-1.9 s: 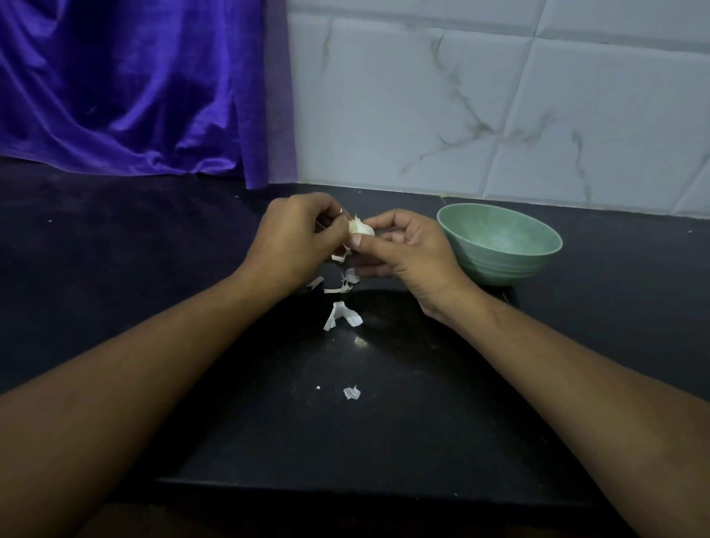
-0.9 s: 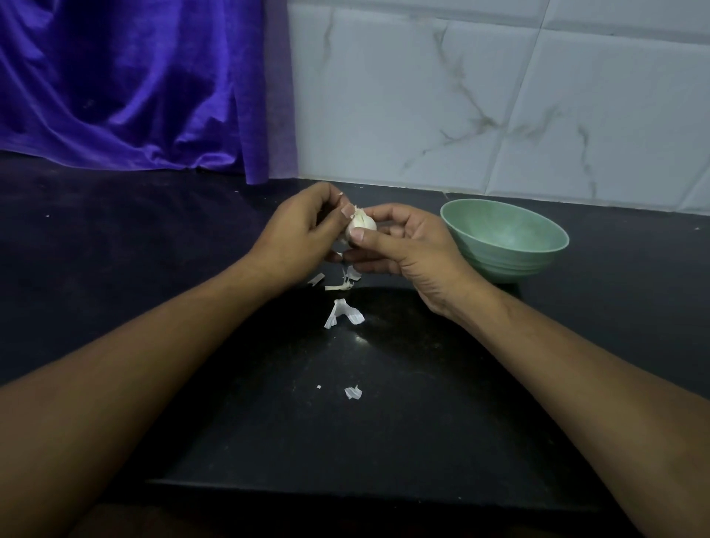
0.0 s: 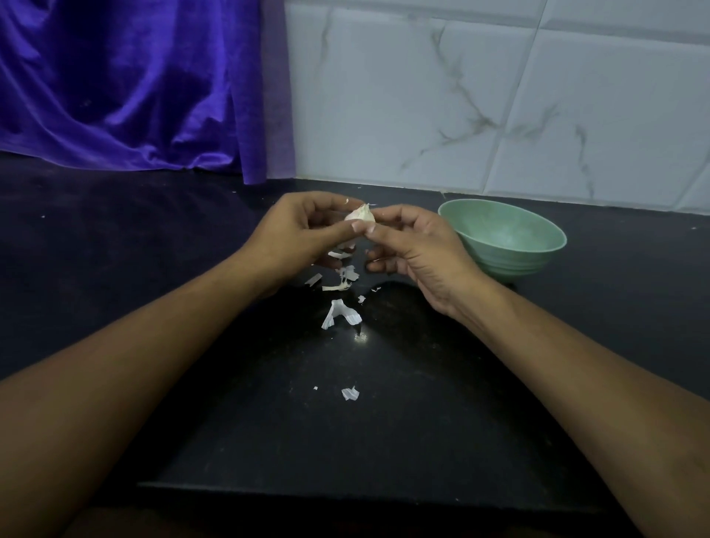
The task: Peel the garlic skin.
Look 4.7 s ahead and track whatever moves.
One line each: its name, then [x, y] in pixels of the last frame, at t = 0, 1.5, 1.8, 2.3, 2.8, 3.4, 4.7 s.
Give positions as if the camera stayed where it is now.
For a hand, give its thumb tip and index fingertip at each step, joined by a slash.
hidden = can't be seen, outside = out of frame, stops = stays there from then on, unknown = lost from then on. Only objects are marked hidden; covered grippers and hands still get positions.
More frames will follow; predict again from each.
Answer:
white garlic bulb: [361, 219] [354, 234] [355, 235] [351, 249] [363, 233] [353, 233] [356, 243]
left hand: [361, 228]/[364, 212] [357, 251]/[355, 224] [360, 254]/[354, 224] [364, 262]/[362, 237] [374, 254]/[370, 226] [362, 256]/[358, 226] [364, 263]/[360, 234]
right hand: [366, 228]/[365, 224] [374, 241]/[372, 240] [373, 242]/[369, 244] [374, 251]/[364, 252] [376, 244]/[373, 248] [360, 237]/[368, 230] [367, 250]/[358, 250]

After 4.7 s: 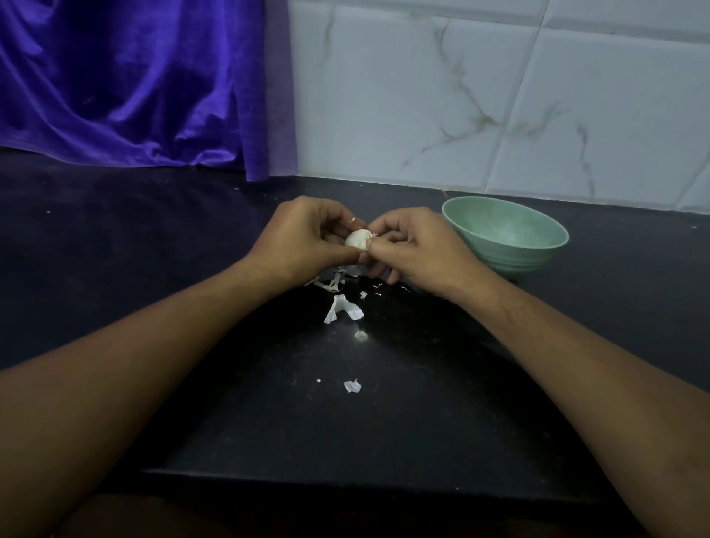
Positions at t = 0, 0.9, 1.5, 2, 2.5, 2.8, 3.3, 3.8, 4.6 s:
pale garlic clove with papery skin: hidden hidden hidden [384, 237] [378, 239] [387, 244] [391, 247] [362, 271] [362, 271]
left hand: [366, 259]/[362, 231] [375, 260]/[367, 237] [370, 259]/[364, 237] [371, 255]/[364, 237] [356, 242]/[360, 230] [350, 238]/[362, 229] [348, 239]/[362, 228] [350, 238]/[360, 225] [361, 245]/[355, 229]
right hand: [369, 246]/[360, 246] [379, 251]/[362, 252] [376, 256]/[361, 253] [373, 262]/[362, 251] [370, 245]/[366, 244] [373, 258]/[373, 251] [386, 265]/[376, 248] [369, 252]/[380, 261] [366, 235]/[363, 235]

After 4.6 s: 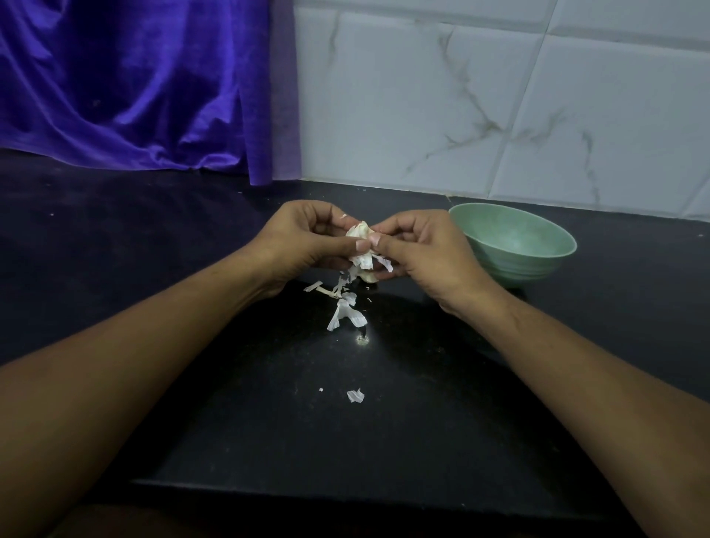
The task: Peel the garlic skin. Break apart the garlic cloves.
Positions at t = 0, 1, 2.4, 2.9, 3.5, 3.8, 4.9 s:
white garlic bulb: [362, 240] [360, 237] [362, 240] [362, 234] [365, 239] [352, 239] [346, 254]
left hand: [366, 251]/[359, 235] [362, 243]/[360, 235] [359, 244]/[362, 231] [361, 237]/[362, 224] [359, 242]/[364, 226] [355, 243]/[352, 229] [347, 251]/[344, 237]
right hand: [370, 241]/[367, 241] [373, 240]/[366, 243] [372, 242]/[376, 245] [372, 235]/[374, 237] [371, 245]/[376, 238] [385, 246]/[383, 243] [362, 277]/[369, 273]

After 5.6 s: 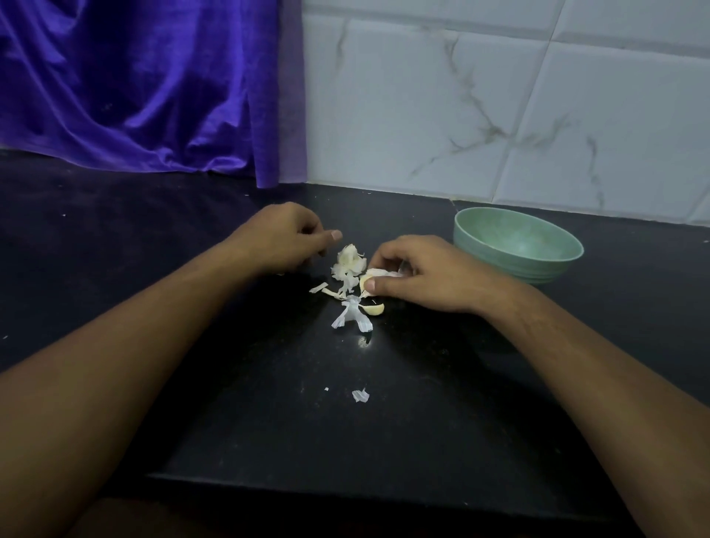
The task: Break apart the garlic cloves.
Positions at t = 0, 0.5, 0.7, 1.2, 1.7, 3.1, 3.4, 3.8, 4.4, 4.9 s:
pale garlic clove with papery skin: [370, 279] [370, 279] [370, 279] hidden hidden [387, 269] [383, 259] [387, 238] [389, 214] [390, 208]
slim curved garlic clove: [374, 310] [374, 310] [374, 310] [380, 315] [384, 320] [384, 316] [384, 316] hidden hidden hidden
plump yellowish garlic clove: [366, 283] [390, 301] stops
left hand: [343, 229]/[322, 253] [353, 270]/[346, 271] [350, 308]/[355, 292] [367, 334]/[396, 333] [359, 307]/[359, 284] [402, 289]/[385, 287] [386, 278]/[378, 270] [384, 254]/[388, 226] [384, 215]/[389, 202] [385, 214]/[378, 203]
right hand: [365, 283]/[371, 281] [387, 249]/[391, 264] [395, 252]/[407, 270] [406, 226]/[410, 243] [380, 312]/[376, 287] [394, 267]/[393, 267] [389, 259]/[385, 267] [391, 240]/[387, 250] [388, 216]/[380, 223] [389, 210]/[383, 216]

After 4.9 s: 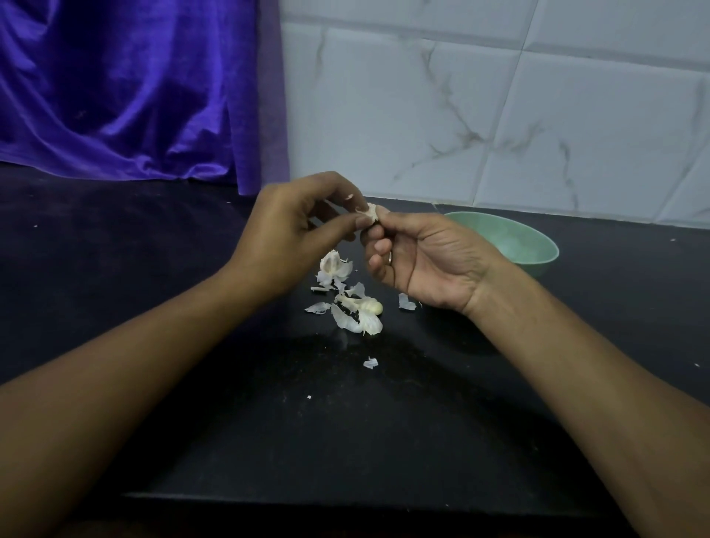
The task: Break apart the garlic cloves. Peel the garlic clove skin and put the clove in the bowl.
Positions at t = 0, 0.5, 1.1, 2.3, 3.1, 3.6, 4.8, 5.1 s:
pale garlic clove with papery skin: [369, 214] [339, 200] [352, 223] [363, 225] [370, 225] hidden hidden hidden
left hand: [365, 220]/[357, 210] [336, 196]/[332, 197] [348, 218]/[348, 218] [359, 233]/[360, 217] [359, 227]/[352, 226] [367, 285]/[364, 283] [364, 307]/[361, 298] [354, 288]/[357, 285]
right hand: [368, 217]/[362, 222] [374, 237]/[374, 245] [383, 262]/[384, 265] [367, 234]/[366, 231] [371, 230]/[375, 228] [391, 275]/[384, 278] [376, 266]/[372, 264] [368, 285]/[362, 287]

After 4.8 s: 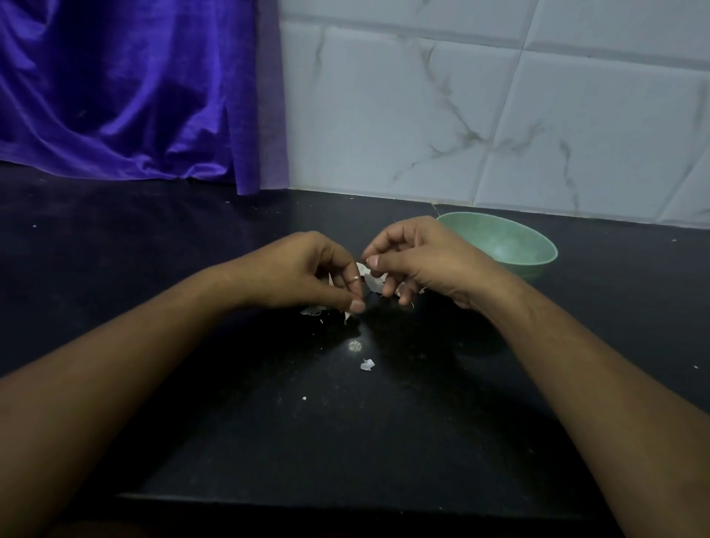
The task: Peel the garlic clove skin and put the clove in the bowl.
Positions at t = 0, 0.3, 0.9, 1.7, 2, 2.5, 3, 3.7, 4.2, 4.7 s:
slim curved garlic clove: hidden [356, 282] [366, 277] [365, 267] [366, 260] [363, 261] [365, 251] [383, 228] [369, 244] [383, 230]
left hand: [361, 308]/[358, 299] [351, 289]/[354, 286] [366, 278]/[359, 275] [361, 266]/[355, 270] [367, 261]/[359, 268] [365, 265]/[354, 275] [357, 251]/[354, 266] [350, 242]/[353, 259] [364, 256]/[357, 259] [351, 246]/[354, 262]
right hand: [374, 266]/[369, 265] [365, 286]/[360, 287] [367, 285]/[360, 283] [368, 275]/[367, 267] [370, 266]/[370, 259] [367, 267]/[365, 261] [365, 260]/[365, 251] [385, 235]/[379, 227] [375, 248]/[373, 242] [384, 234]/[383, 228]

